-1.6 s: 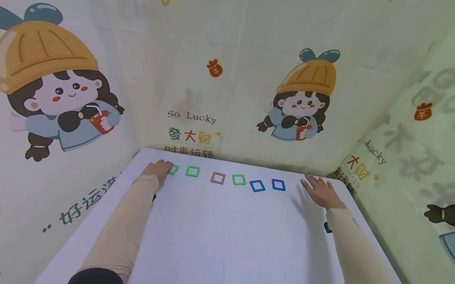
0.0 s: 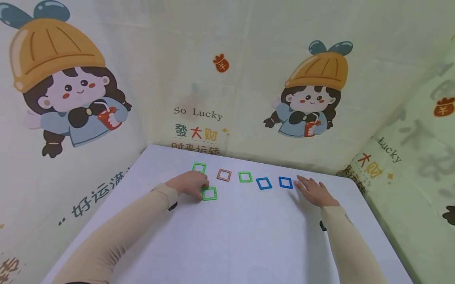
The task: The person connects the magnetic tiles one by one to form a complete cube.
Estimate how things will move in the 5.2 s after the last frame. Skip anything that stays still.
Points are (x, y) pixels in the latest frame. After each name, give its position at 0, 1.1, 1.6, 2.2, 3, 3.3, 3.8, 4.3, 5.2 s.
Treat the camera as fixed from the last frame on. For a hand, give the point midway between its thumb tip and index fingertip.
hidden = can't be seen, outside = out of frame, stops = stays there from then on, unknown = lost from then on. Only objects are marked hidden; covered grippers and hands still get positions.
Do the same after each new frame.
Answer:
green square magnetic tile: (209, 193) (238, 222) stops
blue square magnetic tile: (286, 182) (286, 182) (284, 181) (291, 183) (298, 189) (295, 191) (278, 201) (264, 209) (249, 219)
left hand: (201, 196) (233, 225) stops

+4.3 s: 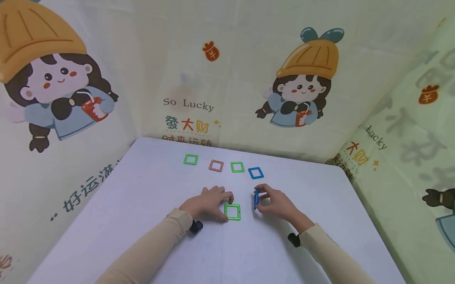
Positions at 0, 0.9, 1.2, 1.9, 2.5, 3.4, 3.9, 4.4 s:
blue square magnetic tile: (256, 199) (241, 209) (240, 208) (240, 209) (243, 208) stops
left hand: (229, 215) (228, 216) (227, 216) (227, 216) (208, 176) (187, 166) (188, 168) (189, 162)
right hand: (255, 200) (240, 212) stops

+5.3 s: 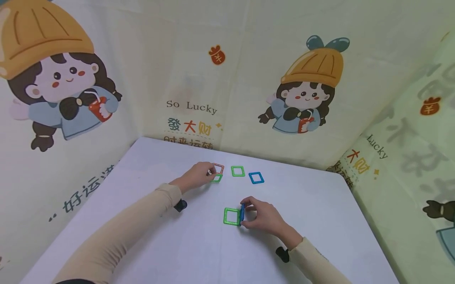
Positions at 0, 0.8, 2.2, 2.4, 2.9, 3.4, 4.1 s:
green square magnetic tile: (215, 178) (228, 190) (235, 204) stops
left hand: (214, 177) (227, 190) (235, 203) (236, 203) (236, 204) (235, 203) (215, 175)

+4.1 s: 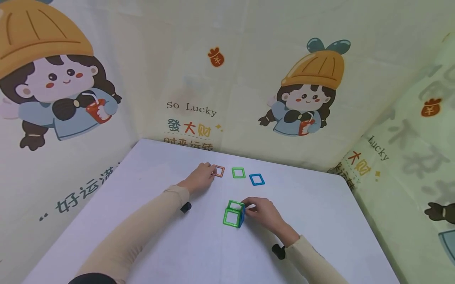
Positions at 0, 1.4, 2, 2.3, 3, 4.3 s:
green square magnetic tile: (236, 207) (243, 208) stops
orange and purple square magnetic tile: (218, 170) (212, 175) (212, 175) (215, 176) (220, 176) (223, 178)
blue square magnetic tile: (242, 216) (238, 219) (235, 221) stops
right hand: (243, 211) (245, 220) (245, 226) stops

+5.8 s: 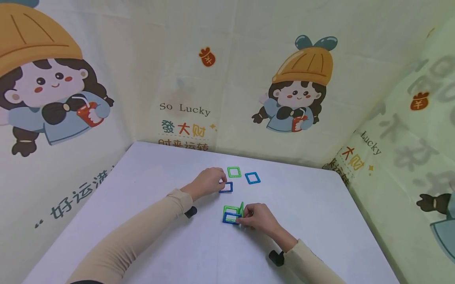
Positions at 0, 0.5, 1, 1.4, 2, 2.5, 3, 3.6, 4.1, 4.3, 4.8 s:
orange and purple square magnetic tile: (226, 187) (227, 188) (229, 190) (231, 192) (232, 196) (232, 197) (233, 200) stops
left hand: (224, 186) (226, 187) (228, 189) (230, 191) (231, 194) (231, 196) (231, 198) (235, 203) (233, 203) (233, 202) (236, 198)
right hand: (240, 224) (239, 224) (239, 224) (240, 224) (239, 224) (239, 224) (239, 223) (240, 224) (245, 213) (241, 207) (240, 206)

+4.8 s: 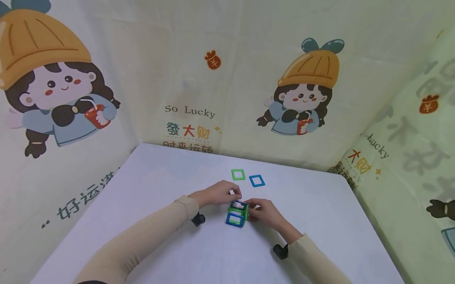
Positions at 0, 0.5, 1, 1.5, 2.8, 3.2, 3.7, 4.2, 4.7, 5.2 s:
green square magnetic tile: (245, 213) (245, 218) (240, 223) (235, 225) (232, 228) stops
orange and purple square magnetic tile: (239, 206) (242, 207) (243, 210) (244, 213) (243, 217) stops
green square magnetic tile: (238, 174) (238, 174) (238, 174) (233, 182) (233, 187) (234, 189) (236, 192) (236, 195) (236, 197) (236, 204)
blue square magnetic tile: (235, 220) (234, 220) (229, 219) (227, 218) stops
left hand: (240, 201) (234, 189) (235, 189) (232, 189) (231, 189) (233, 189) (236, 192) (236, 195) (236, 197) (235, 203)
right hand: (244, 210) (247, 214) (246, 221) (243, 228) (242, 233) stops

